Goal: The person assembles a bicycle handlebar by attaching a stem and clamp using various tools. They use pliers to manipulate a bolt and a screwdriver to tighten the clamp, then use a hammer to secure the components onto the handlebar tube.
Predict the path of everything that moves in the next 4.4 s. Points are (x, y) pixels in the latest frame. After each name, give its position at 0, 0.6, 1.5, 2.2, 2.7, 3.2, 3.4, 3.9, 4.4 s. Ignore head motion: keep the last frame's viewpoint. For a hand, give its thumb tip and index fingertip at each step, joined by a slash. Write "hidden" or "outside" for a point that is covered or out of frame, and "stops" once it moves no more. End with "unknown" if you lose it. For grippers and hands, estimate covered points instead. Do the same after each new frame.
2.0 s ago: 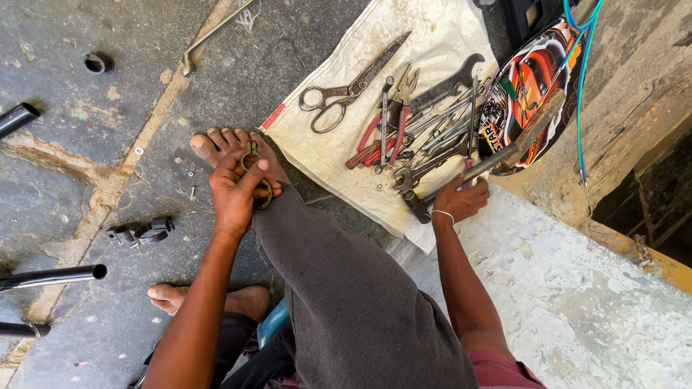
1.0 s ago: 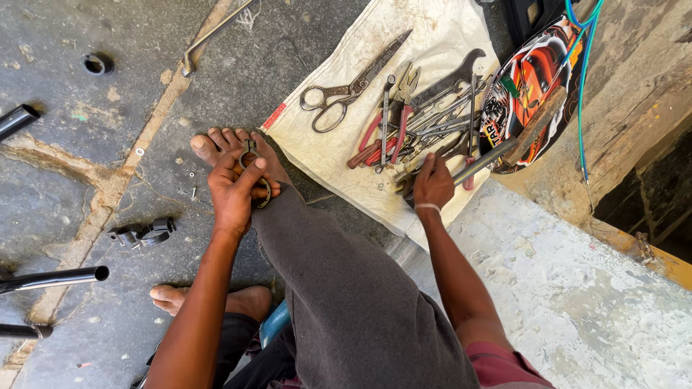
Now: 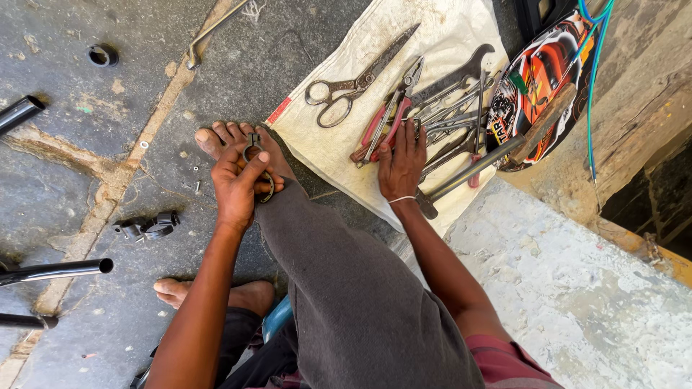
black double-ring clamp: (258, 169) (257, 167) (257, 166) (264, 172) (135, 78) (142, 68) (143, 70) (97, 76) (121, 81)
red-handled pliers: (396, 103) (399, 99) (396, 121) (368, 142) stops
long steel nail: hidden hidden hidden hidden hidden (137, 47) (124, 53) (141, 46) (158, 54)
bunch of steel wrenches: (446, 124) (448, 128) (458, 119) (434, 128) (438, 139) stops
left hand: (263, 154)/(263, 150) (261, 152)/(263, 147) (261, 150)/(263, 149) (268, 152)/(262, 141) (147, 82)/(116, 67) (155, 82)/(128, 66) (154, 80)/(132, 66) (130, 83)/(95, 65) (72, 79)/(102, 97)
right hand: (384, 145)/(402, 123) (405, 175)/(418, 158) (417, 119)/(443, 115) (464, 84)/(470, 87) (379, 40)/(391, 20) (146, 43)/(144, 33) (133, 50)/(127, 44) (158, 25)/(158, 13) (174, 34)/(175, 19)

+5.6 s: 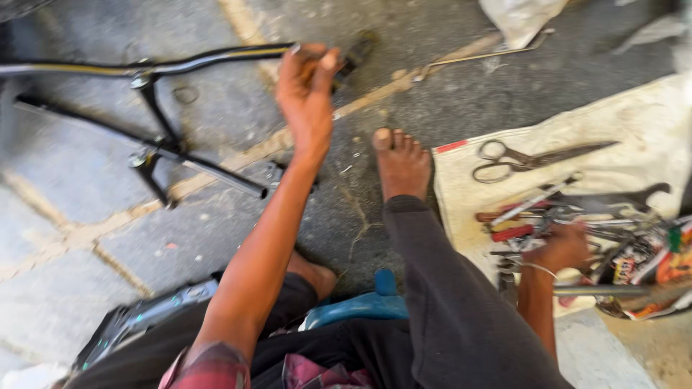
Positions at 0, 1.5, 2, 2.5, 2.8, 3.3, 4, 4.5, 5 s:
black double-ring clamp: (348, 63) hidden hidden hidden hidden (350, 70) (350, 71) (360, 75) (364, 96)
red-handled pliers: (524, 216) (436, 142) (407, 95) (381, 93) (377, 97) (450, 93) (387, 91) (440, 77) (441, 77)
long steel nail: (303, 51) (343, 56) (355, 64) (359, 66) (361, 68) (364, 70) (359, 57) (388, 79) (400, 96)
bunch of steel wrenches: (584, 232) (587, 248) stops
left hand: (329, 59)/(323, 51) (352, 59)/(352, 48) (352, 68)/(356, 54) (354, 74)/(355, 62) (354, 71)/(354, 58) (356, 77)/(339, 53) (358, 79)/(344, 66) (366, 96)/(356, 73) (376, 108)/(360, 78)
right hand: (557, 220)/(559, 222) (430, 192)/(446, 151) (410, 144)/(430, 91) (380, 134)/(381, 90) (381, 139)/(390, 110) (428, 135)/(478, 85) (399, 122)/(423, 79) (427, 113)/(437, 95) (436, 121)/(462, 104)

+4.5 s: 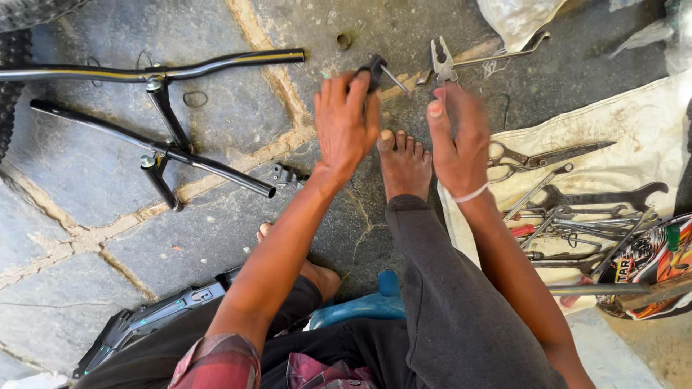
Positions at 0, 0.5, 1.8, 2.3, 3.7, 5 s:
black double-ring clamp: (369, 75) (375, 93) (364, 97) (361, 93) (337, 51) (245, 126)
red-handled pliers: (444, 76) (444, 78) (443, 139) (435, 156) (489, 133) (467, 129)
long steel nail: (395, 79) (407, 93) (396, 101) (391, 96) (459, 82) hidden
left hand: (374, 95)/(365, 72) (384, 105)/(370, 76) (383, 97)/(371, 63) (377, 88)/(374, 54) (350, 50)/(330, 24) (314, 188)/(314, 171)
right hand: (432, 110)/(441, 94) (439, 121)/(465, 105) (444, 169)/(451, 142) (440, 188)/(436, 177) (476, 164)/(498, 143) (447, 141)/(444, 147)

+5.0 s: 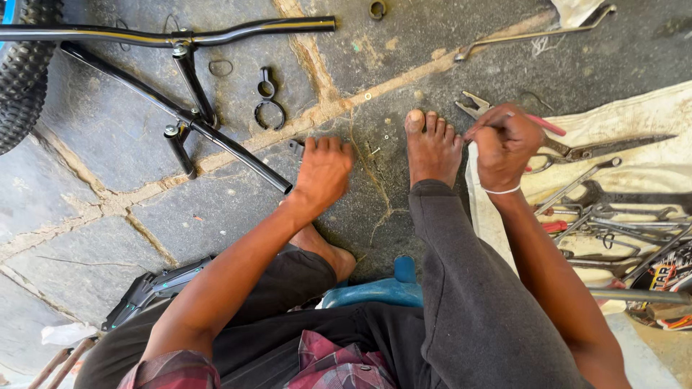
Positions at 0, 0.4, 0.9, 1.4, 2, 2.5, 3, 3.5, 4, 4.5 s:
black double-ring clamp: (308, 149) (343, 172) (365, 164) (359, 172) (359, 172) (359, 172) (359, 172) (357, 147) (391, 58) (403, 35)
long steel nail: hidden hidden hidden hidden hidden hidden hidden hidden (472, 52) (463, 39)
left hand: (338, 167)/(339, 150) (335, 156)/(350, 148) (304, 139)/(305, 138) (324, 111)/(326, 98) (418, 49)/(398, 21) (411, 53)/(388, 11) (390, 95)/(379, 82) (374, 151)/(367, 137) (404, 65)/(386, 45) (412, 46)/(397, 28)
right hand: (484, 126)/(479, 133) (365, 166)/(356, 146) (364, 157)/(368, 168) (393, 126)/(394, 113) (434, 104)/(438, 98) (441, 100)/(446, 99) (449, 93)/(453, 88) (451, 99)/(455, 79) (464, 51)/(470, 46) (446, 36)/(453, 30)

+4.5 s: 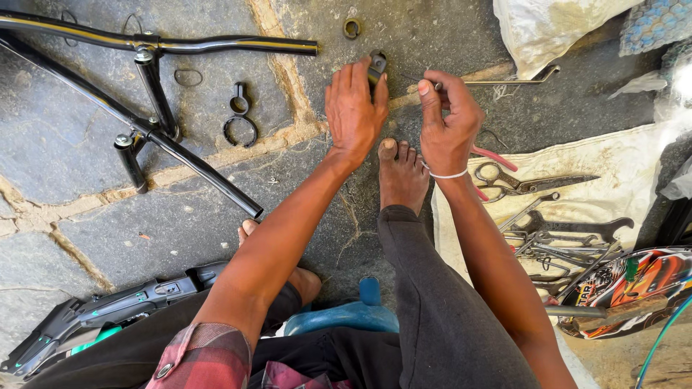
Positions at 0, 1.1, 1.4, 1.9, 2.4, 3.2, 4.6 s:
red-handled pliers: (484, 155) (484, 155) (484, 155) (484, 155) (463, 127) (397, 92) (446, 128)
long steel nail: (437, 86) (396, 63) (385, 64) (382, 67) (379, 62) (379, 56) (394, 87)
left hand: (382, 79)/(367, 59) (385, 73)/(364, 49) (380, 73)/(377, 54) (378, 68)/(374, 58) (375, 67)/(373, 60) (371, 75)/(371, 66) (380, 92)/(369, 85)
right hand: (421, 82)/(427, 75) (389, 64)/(392, 57) (383, 66)/(384, 56) (468, 110)/(480, 101) (458, 151)/(466, 120) (392, 120)/(414, 85) (453, 172)/(456, 134)

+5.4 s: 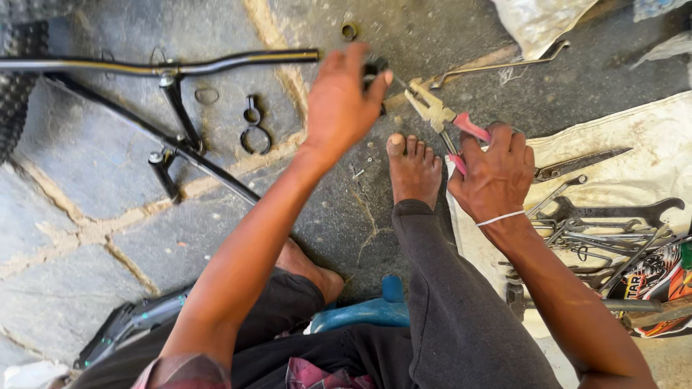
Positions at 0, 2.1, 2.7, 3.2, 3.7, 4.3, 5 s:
black double-ring clamp: (374, 76) hidden (374, 127) (337, 164) (280, 236) (266, 222) (288, 227)
red-handled pliers: (447, 121) (493, 186) (492, 134) stops
long steel nail: (404, 85) hidden (460, 83) stops
small black ring sleeve: hidden (384, 102) (384, 102) (384, 102) (384, 102) (382, 106) (311, 202)
right hand: (460, 164)/(468, 140) (482, 220)/(486, 201) (421, 168)/(427, 142) (396, 163)/(396, 156) (366, 165)/(363, 150) (368, 132)/(359, 97) (284, 248)/(282, 226)

